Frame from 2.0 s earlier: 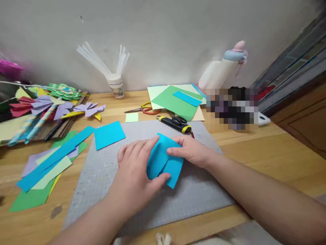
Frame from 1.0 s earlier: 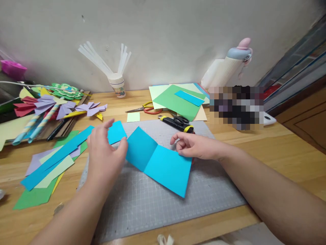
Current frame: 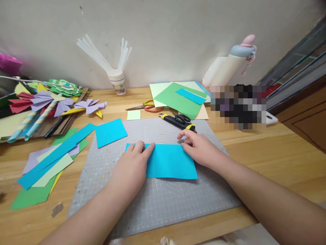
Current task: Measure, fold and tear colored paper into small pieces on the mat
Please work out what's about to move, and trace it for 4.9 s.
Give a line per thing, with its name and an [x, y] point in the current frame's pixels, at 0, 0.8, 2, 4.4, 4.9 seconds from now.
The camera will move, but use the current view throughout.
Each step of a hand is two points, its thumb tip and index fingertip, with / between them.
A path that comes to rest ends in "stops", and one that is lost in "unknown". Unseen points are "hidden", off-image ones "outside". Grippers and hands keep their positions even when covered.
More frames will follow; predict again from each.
blue paper sheet: [164, 161] [167, 161] [176, 165] [151, 180] [151, 180]
blue paper square: hidden hidden [147, 160] [114, 135] [114, 135]
left hand: [141, 157]/[153, 144] [149, 147]/[152, 136] [150, 147]/[150, 134] unknown
right hand: [185, 146]/[179, 142] [187, 150]/[184, 138] [192, 165]/[188, 148] [184, 142]/[181, 133] [197, 141]/[196, 135]

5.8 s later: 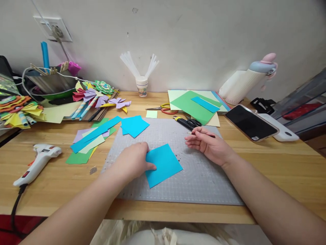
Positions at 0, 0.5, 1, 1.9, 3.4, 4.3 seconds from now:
blue paper sheet: [163, 165] [154, 169] [126, 162] [121, 176] stops
red and black pencil: [204, 134] [170, 153] [139, 157] [131, 156] [134, 156] [137, 153]
left hand: [154, 167]/[148, 156] [145, 160]/[143, 158] [103, 189]/[108, 184] [95, 215]/[102, 199] [97, 215]/[103, 195] [104, 212]/[108, 193]
right hand: [195, 131]/[193, 133] [162, 161]/[166, 155] [132, 163]/[143, 161] [129, 163]/[139, 162] [136, 163]/[139, 163] [138, 163]/[137, 160]

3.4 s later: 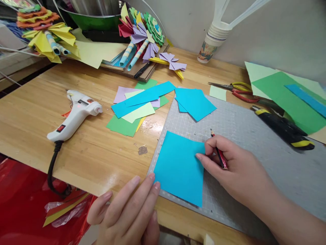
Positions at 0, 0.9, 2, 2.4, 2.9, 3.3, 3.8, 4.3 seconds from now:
red and black pencil: [220, 151] [219, 146] [269, 136] [180, 124] [185, 128] stops
left hand: [147, 207]/[158, 188] [159, 210]/[167, 188] [171, 182]/[175, 177] [172, 180]/[167, 183] [173, 178]/[173, 157] [174, 178]/[171, 153] stops
right hand: [201, 155]/[210, 159] [203, 157]/[207, 153] [251, 126]/[228, 133] [167, 127]/[165, 131] [172, 134]/[176, 135] [170, 135]/[173, 138] [170, 136]/[174, 138] [171, 133]/[175, 136]

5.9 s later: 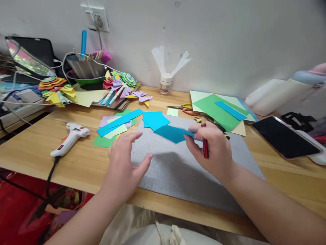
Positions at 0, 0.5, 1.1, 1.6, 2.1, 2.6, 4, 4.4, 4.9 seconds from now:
blue paper sheet: [174, 133] [189, 149] stops
red and black pencil: [205, 140] [214, 164] [205, 148] [203, 170] [197, 167] stops
left hand: [149, 154]/[143, 136] [185, 163]/[182, 167] [183, 157]/[180, 156] [183, 158]/[179, 158] [178, 152]/[180, 151] [178, 152]/[179, 151] [179, 157]/[181, 151] [177, 154]/[181, 151] [179, 154]/[181, 151]
right hand: [188, 139]/[191, 142] [205, 164]/[207, 170] [196, 154]/[196, 152] [200, 173]/[196, 179] [197, 172]/[190, 175] stops

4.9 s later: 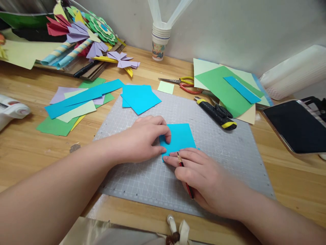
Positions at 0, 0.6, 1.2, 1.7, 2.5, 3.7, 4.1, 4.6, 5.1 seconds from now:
blue paper sheet: [178, 140] [178, 140] [178, 140] [179, 141] [179, 141] [183, 137] [190, 145] [195, 158] [198, 157]
red and black pencil: [185, 176] [186, 177] [186, 179] [192, 196] [204, 191] [252, 115] stops
left hand: [165, 148]/[168, 144] [163, 146]/[168, 144] [165, 152]/[168, 144] [165, 152]/[168, 144] [165, 150]/[167, 142] [176, 148]/[167, 152] [181, 145]/[177, 148] [185, 154]/[190, 151] [184, 162]/[204, 173]
right hand: [187, 176]/[177, 182] [189, 176]/[177, 182] [189, 179]/[176, 185] [185, 187]/[175, 188] [197, 194]/[180, 168] [198, 147]/[192, 137] [208, 142]/[204, 141] [209, 158]/[209, 165] [215, 166]/[211, 175]

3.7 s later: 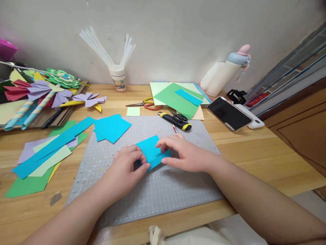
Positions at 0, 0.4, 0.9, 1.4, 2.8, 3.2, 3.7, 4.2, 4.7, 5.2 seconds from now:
blue paper sheet: [152, 152] [153, 159] [155, 168] [155, 167] [157, 186] [167, 159] [153, 165] [154, 170] stops
left hand: [150, 163]/[144, 168] [147, 161]/[145, 164] [150, 167]/[152, 163] [147, 174]/[156, 177] [143, 169]/[142, 173] [137, 153]/[134, 158] [146, 155]/[142, 158] [150, 154]/[145, 161] [145, 149]/[143, 153] [141, 148]/[142, 149]
right hand: [164, 156]/[158, 150] [163, 152]/[163, 151] [163, 164]/[163, 169] [168, 168]/[165, 175] [158, 165]/[160, 170] [171, 143]/[176, 147] [163, 147]/[164, 147] [164, 149]/[164, 142] [161, 148]/[161, 149] [167, 153]/[160, 154]

